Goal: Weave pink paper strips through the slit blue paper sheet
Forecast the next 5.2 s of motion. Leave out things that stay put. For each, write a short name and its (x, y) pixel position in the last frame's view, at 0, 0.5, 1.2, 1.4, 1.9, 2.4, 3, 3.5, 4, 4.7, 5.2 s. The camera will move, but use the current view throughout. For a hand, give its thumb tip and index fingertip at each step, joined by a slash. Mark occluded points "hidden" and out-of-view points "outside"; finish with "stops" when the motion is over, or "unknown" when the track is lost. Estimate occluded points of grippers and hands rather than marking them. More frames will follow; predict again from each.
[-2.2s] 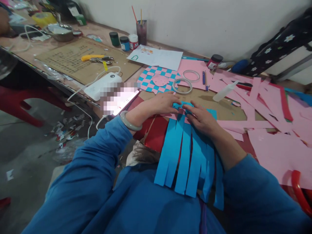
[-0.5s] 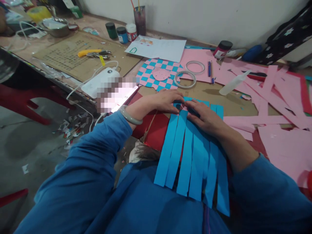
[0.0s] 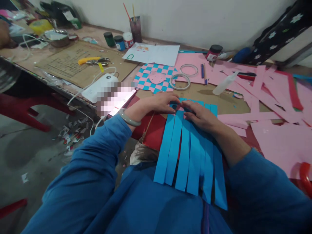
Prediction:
white tape roll: (180, 82) (180, 82) (180, 82) (180, 82) (180, 82) (180, 82) (180, 82) (179, 82) (185, 103) (219, 207) outside
left hand: (174, 112)/(180, 105) (182, 122)/(184, 110) (173, 158)/(174, 133) (169, 159)/(169, 134) (171, 163)/(169, 140) (161, 153)/(162, 136) (161, 159)/(164, 142) (165, 164)/(167, 145) (154, 135)/(160, 113) (197, 201)/(191, 207) (220, 220)/(213, 224)
right hand: (185, 112)/(178, 102) (215, 117)/(207, 107) (198, 152)/(196, 130) (197, 156)/(197, 131) (188, 166)/(189, 140) (301, 168)/(290, 164) (223, 95)/(216, 92) (183, 90)/(179, 89) unknown

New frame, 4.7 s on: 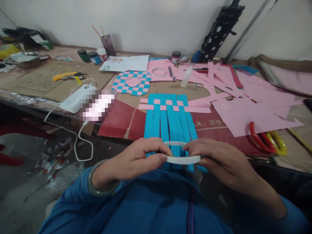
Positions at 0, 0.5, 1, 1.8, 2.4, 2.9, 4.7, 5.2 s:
white tape roll: (179, 152) (200, 158) (215, 161) (199, 149) (195, 130) (187, 132) (186, 125) (184, 139)
left hand: (168, 157)/(167, 166) (182, 160)/(182, 171) (187, 163)/(187, 174) (185, 155)/(188, 165) (190, 138)/(193, 149) (193, 135)/(197, 143) (187, 136)/(192, 138) (181, 148)/(181, 152)
right hand: (194, 160)/(186, 163) (219, 162)/(204, 143) (241, 172)/(213, 176) unknown

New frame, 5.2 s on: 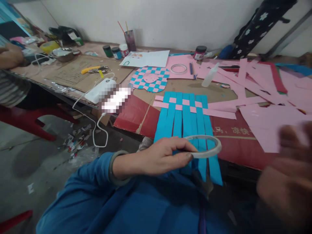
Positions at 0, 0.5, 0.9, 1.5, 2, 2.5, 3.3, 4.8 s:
white tape roll: (202, 146) (237, 110) (225, 90) stops
small piece of double-sided tape: hidden hidden (172, 133) (202, 130) (193, 130) (192, 131) (194, 133) (198, 130)
left hand: (196, 155)/(195, 158) (177, 142)/(187, 130) (168, 145)/(174, 139) (199, 133)/(199, 135) (195, 131)/(193, 135) (193, 133)/(191, 137) (194, 135)/(191, 139) (195, 134)/(199, 135)

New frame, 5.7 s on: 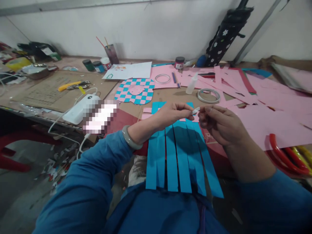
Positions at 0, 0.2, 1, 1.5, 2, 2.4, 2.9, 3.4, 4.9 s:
small piece of double-sided tape: (195, 111) (191, 110) (188, 108) (189, 109) stops
left hand: (194, 113)/(195, 116) (190, 112)/(191, 115) (188, 108)/(190, 111) (189, 111)/(192, 113) stops
right hand: (201, 107)/(200, 110) (193, 107)/(194, 110) (190, 111)/(187, 114) (191, 113)/(189, 116) (189, 113)/(189, 117) (190, 112)/(186, 114) (191, 113)/(188, 116) stops

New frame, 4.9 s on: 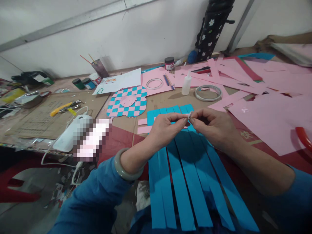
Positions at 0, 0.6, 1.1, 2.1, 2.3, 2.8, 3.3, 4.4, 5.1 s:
right hand: (190, 119)/(189, 122) (189, 121)/(188, 124) (190, 119)/(186, 121) (189, 119)/(188, 118) (190, 120)/(191, 117) (187, 116)/(188, 112) (188, 116)/(184, 115) (190, 119)/(188, 123) (191, 120)/(191, 124)

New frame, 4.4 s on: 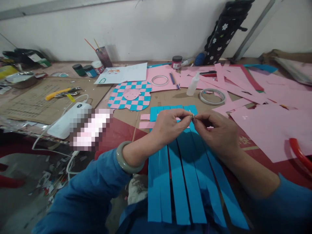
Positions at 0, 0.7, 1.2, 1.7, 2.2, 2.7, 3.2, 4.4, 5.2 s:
small piece of double-sided tape: (192, 116) (196, 115) (193, 116) (194, 118) (196, 117) (198, 118) (221, 142) (188, 125) hidden
left hand: (190, 117)/(195, 119) (195, 117)/(199, 122) (190, 118)/(195, 121) (191, 117)/(195, 121) (191, 119)/(194, 122) (194, 121)/(195, 122) (220, 143)/(218, 146) (140, 132)/(147, 128) (148, 145)/(156, 138)
right hand: (195, 119)/(193, 122) (196, 120)/(196, 124) (195, 121)/(194, 124) (195, 119)/(196, 123) (202, 118)/(204, 119) unknown

